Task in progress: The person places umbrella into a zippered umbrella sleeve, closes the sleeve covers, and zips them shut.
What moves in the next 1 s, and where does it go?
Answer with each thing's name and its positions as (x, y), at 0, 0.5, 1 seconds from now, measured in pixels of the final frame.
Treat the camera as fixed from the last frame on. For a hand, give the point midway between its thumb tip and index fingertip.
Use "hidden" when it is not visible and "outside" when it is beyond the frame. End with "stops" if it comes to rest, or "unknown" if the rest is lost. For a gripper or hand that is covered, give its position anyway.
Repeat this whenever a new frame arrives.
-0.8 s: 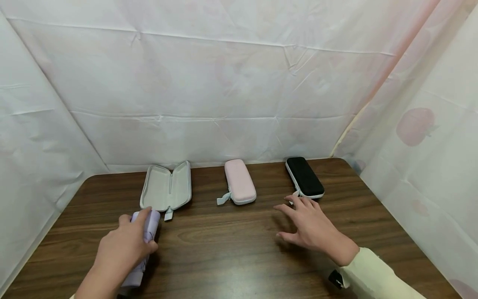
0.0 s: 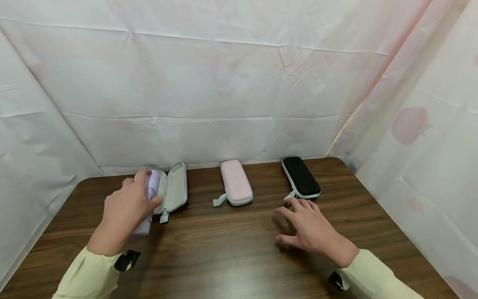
folded lavender umbrella: (147, 202) (159, 186) (173, 179)
left hand: (148, 186) (159, 171) (168, 166)

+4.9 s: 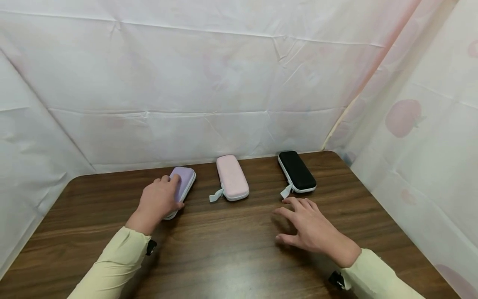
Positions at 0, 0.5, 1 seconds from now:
lavender zippered umbrella case: (176, 191) (168, 192) (161, 193)
left hand: (177, 194) (174, 190) (164, 191)

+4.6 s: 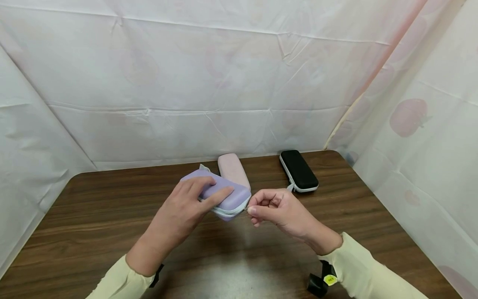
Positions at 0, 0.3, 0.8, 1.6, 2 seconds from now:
lavender zippered umbrella case: (215, 194) (215, 193) (212, 191) (220, 193) (224, 191)
left hand: (217, 198) (218, 193) (220, 191) (206, 199) (204, 202)
right hand: (250, 213) (246, 213) (248, 206) (263, 196) (270, 191)

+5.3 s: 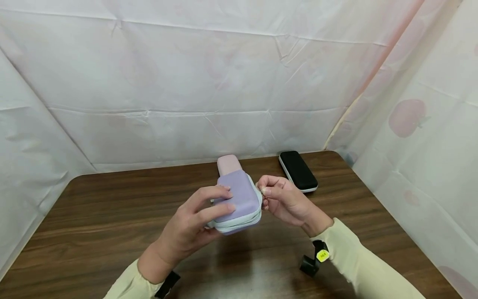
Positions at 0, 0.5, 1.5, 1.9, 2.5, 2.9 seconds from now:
lavender zippered umbrella case: (238, 202) (232, 197) (221, 191) (218, 190) (226, 193) (229, 190)
left hand: (231, 221) (226, 211) (222, 198) (225, 198) (219, 210) (220, 209)
right hand: (262, 193) (261, 202) (255, 207) (253, 207) (264, 192) (267, 186)

